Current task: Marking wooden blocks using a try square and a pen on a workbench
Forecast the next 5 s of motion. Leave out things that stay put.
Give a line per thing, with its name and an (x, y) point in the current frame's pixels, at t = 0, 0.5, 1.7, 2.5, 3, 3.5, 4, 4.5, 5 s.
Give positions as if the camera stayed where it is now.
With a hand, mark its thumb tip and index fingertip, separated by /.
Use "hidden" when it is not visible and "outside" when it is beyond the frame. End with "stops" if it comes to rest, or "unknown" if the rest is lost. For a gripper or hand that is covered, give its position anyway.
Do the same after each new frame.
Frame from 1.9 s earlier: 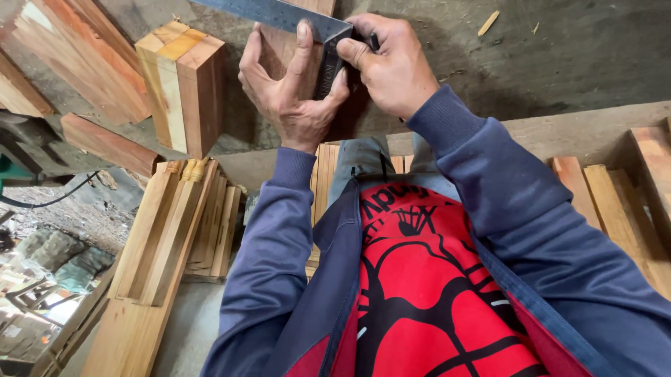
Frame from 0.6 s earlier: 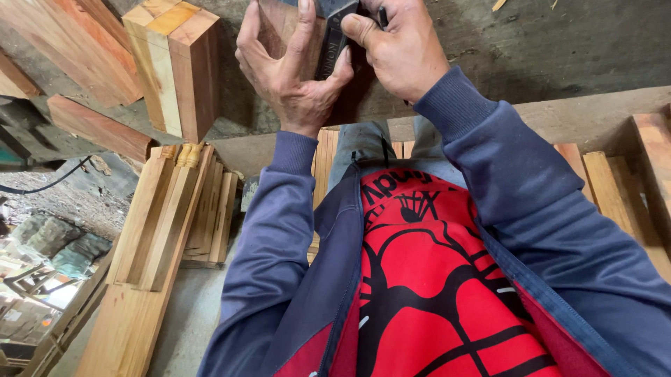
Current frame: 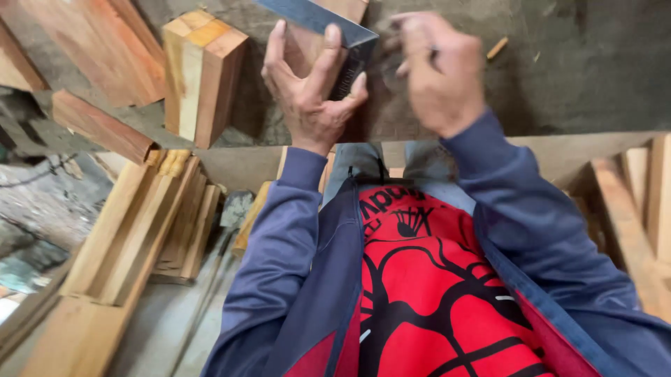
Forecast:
metal try square with black handle: (330, 25) (297, 20) (355, 27) (359, 33) (360, 30) (330, 13) (330, 16) (360, 18) (360, 279)
silver and black pen: (432, 54) (305, 5) (394, 21) (403, 27) (403, 24) outside (385, 35) (416, 36) outside
small reddish-brown wooden block: (312, 44) (299, 56) (313, 45) (313, 50) (316, 47) (310, 48) (309, 50) (313, 52) (326, 94)
left hand: (359, 70)/(334, 29) (353, 66)/(322, 36) (364, 56)/(333, 22) (369, 60)/(334, 20) (369, 60)/(334, 20) (361, 63)/(333, 23) (358, 64)/(334, 22) (346, 83)/(270, 45) (328, 126)/(311, 109)
right hand: (409, 19)/(392, 35) (293, 9)/(277, 0) (362, 41)/(361, 37) (369, 33)/(365, 26) (375, 25)/(368, 29) outside (367, 36)/(384, 38) (392, 37)/(394, 31) (380, 326)/(397, 282)

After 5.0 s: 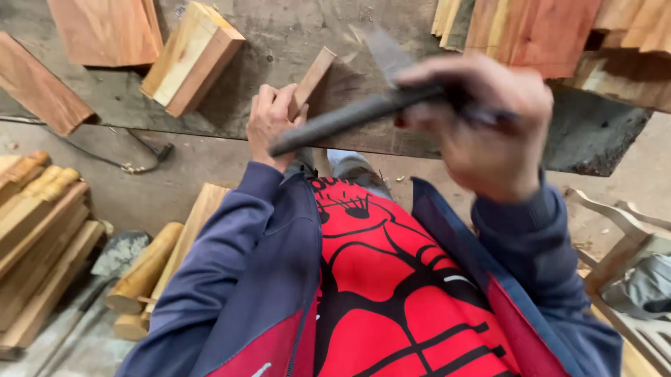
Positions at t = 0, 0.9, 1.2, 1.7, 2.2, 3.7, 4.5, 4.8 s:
metal try square with black handle: (396, 71) (334, 77) (343, 91) (336, 88) (338, 86) stops
silver and black pen: (488, 113) (329, 125) (319, 117) (316, 109) (319, 111) (318, 109) (317, 112) (324, 112)
left hand: (305, 109)/(296, 92) (279, 82)/(282, 75) (294, 85)/(293, 74) (287, 83)/(286, 77) (290, 81)/(288, 73) (288, 80)/(278, 62) (315, 94)/(315, 67) (311, 93)/(312, 67)
right hand: (400, 106)/(412, 77) (300, 126)/(313, 107) (298, 102)/(315, 88) (292, 99)/(311, 87) (294, 97)/(313, 84) (295, 100)/(311, 86) (302, 100)/(307, 92) (307, 115)/(316, 104)

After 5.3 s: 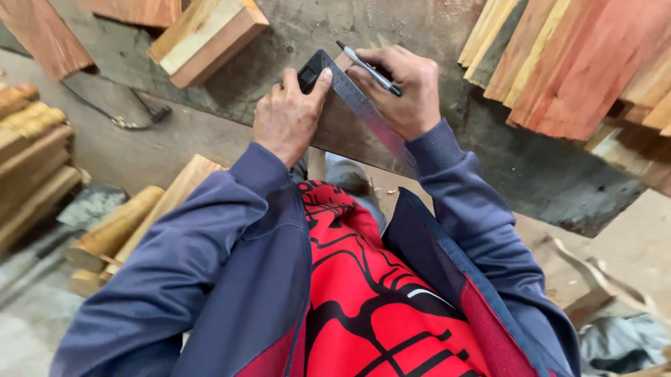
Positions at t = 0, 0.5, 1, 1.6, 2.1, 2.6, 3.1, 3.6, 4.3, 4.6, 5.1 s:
metal try square with black handle: (350, 94) (352, 93) (279, 58) (542, 116) (333, 69) (335, 50) (334, 51) (336, 51) (333, 46) (334, 47) (452, 68)
silver and black pen: (369, 69) (397, 86) (421, 178) (529, 191) (376, 145) (371, 127) (370, 124) (371, 124) (363, 97) (387, 119) (441, 141)
small reddish-brown wooden block: (323, 79) (328, 79) (314, 111) (336, 89) (324, 86) (316, 72) (317, 74) (317, 74) (316, 75) (317, 77) (322, 54)
left hand: (312, 94)/(326, 71) (310, 90)/(323, 67) (265, 115)/(255, 110) (321, 83)/(321, 83) (331, 105)/(324, 74) (324, 102)/(337, 80) (327, 102)/(337, 83) (328, 101)/(337, 84) (327, 99)/(336, 81) (329, 101)/(337, 81) (331, 77)/(318, 21)
right hand: (355, 68)/(359, 58) (383, 68)/(390, 86) (384, 181)/(348, 122) (534, 144)/(537, 140) (354, 127)/(356, 124) (347, 111)/(347, 112) (347, 108)/(346, 109) (348, 108)/(347, 110) (353, 94)/(356, 85) (373, 99)/(370, 100) (436, 114)/(437, 113)

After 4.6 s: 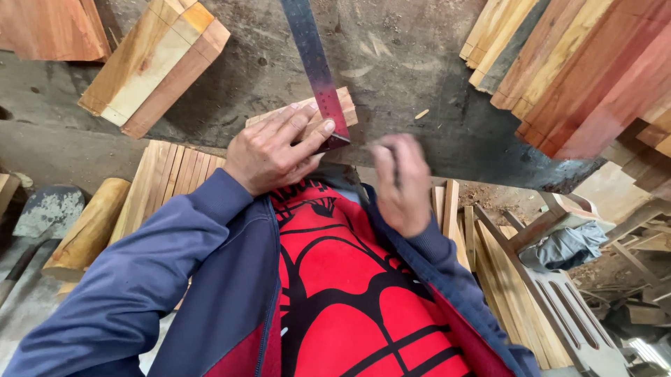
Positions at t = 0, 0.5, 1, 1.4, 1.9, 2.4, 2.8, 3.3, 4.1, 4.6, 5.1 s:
metal try square with black handle: (323, 86) (452, 80) (312, 60) (325, 77) (349, 98) (341, 113) (345, 113) (345, 111) (326, 75) (308, 65) (312, 67)
silver and black pen: (394, 170) (442, 162) (375, 116) (369, 124) (374, 126) (369, 127) (374, 129) (375, 127) (418, 137) (353, 91) (370, 105)
small reddish-brown wooden block: (305, 117) (305, 84) (321, 83) (325, 84) (312, 96) (306, 101) (308, 102) (306, 99) (314, 86) (297, 88) (297, 88)
left hand: (325, 149)/(332, 126) (321, 114)/(298, 53) (331, 114)/(305, 64) (347, 132)/(330, 88) (348, 120)/(345, 92) (345, 121)/(340, 93) (349, 124)/(343, 94) (348, 124)/(341, 93) (342, 121)/(336, 89) stops
right hand: (378, 150)/(372, 143) (436, 134)/(435, 129) (354, 112)/(352, 109) (344, 106)/(343, 105) (349, 111)/(350, 104) (350, 102)/(359, 118) (352, 109)/(356, 107) (353, 108)/(357, 105) (411, 116)/(383, 110) (338, 93)/(339, 78) (352, 103)/(349, 98)

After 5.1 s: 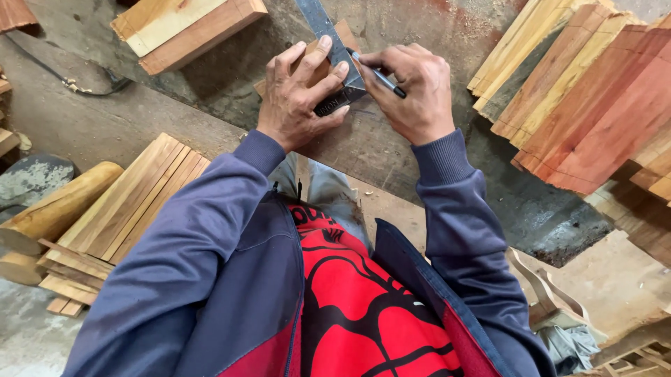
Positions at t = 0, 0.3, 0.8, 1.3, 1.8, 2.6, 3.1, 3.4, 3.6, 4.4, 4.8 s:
metal try square with black handle: (331, 44) (334, 47) (334, 46) (336, 47) (473, 103) (366, 155) (332, 107) (344, 108) (348, 104) (348, 98) (349, 99)
silver and black pen: (377, 74) (384, 85) (388, 85) (408, 107) (488, 178) (413, 128) (379, 105) (386, 113) (387, 108) stops
small reddish-brown wooden block: (312, 67) (315, 67) (316, 66) (319, 65) (330, 90) (323, 99) (315, 104) (321, 106) (323, 102) stops
left hand: (346, 106)/(345, 70) (347, 104)/(344, 68) (347, 105)/(345, 69) (347, 104)/(346, 67) (292, 99)/(339, 77) (301, 120)/(309, 96) (285, 88)/(288, 82) (298, 91)/(300, 84) (300, 86)/(304, 79) stops
right hand: (361, 66)/(359, 62) (371, 78)/(369, 73) (373, 78)/(371, 75) (391, 89)/(404, 109) (484, 150)/(516, 127) (354, 154)/(360, 155) (357, 99)/(369, 84) (362, 104)/(371, 96) (361, 102)/(372, 96) stops

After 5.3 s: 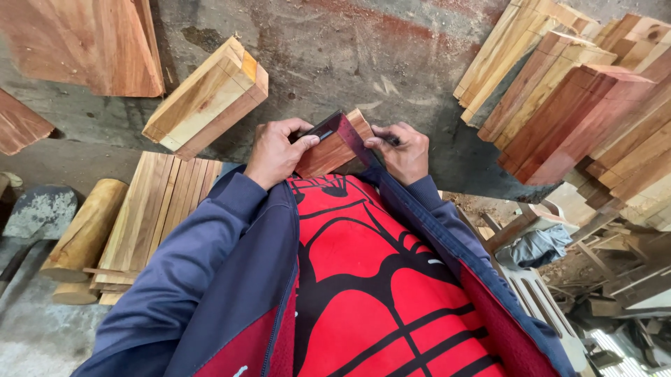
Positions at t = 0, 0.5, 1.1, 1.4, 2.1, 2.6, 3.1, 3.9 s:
metal try square with black handle: (356, 141) (357, 141) (360, 145) (361, 146) (360, 142) (369, 136) stops
silver and black pen: (389, 139) (382, 141) (398, 168) (400, 173) (406, 158) (392, 146) (411, 147) (424, 184)
left hand: (314, 136)/(315, 129) (315, 139)/(313, 134) (317, 139)/(315, 133) (317, 139)/(315, 133) (319, 137)/(319, 129) (325, 131)/(327, 124) stops
right hand: (364, 137)/(373, 130) (377, 138)/(376, 135) (393, 166)/(391, 161) (395, 171)/(395, 168) (394, 144)/(388, 136) (377, 140)/(377, 134) (402, 127)/(394, 113) (415, 172)/(420, 174)

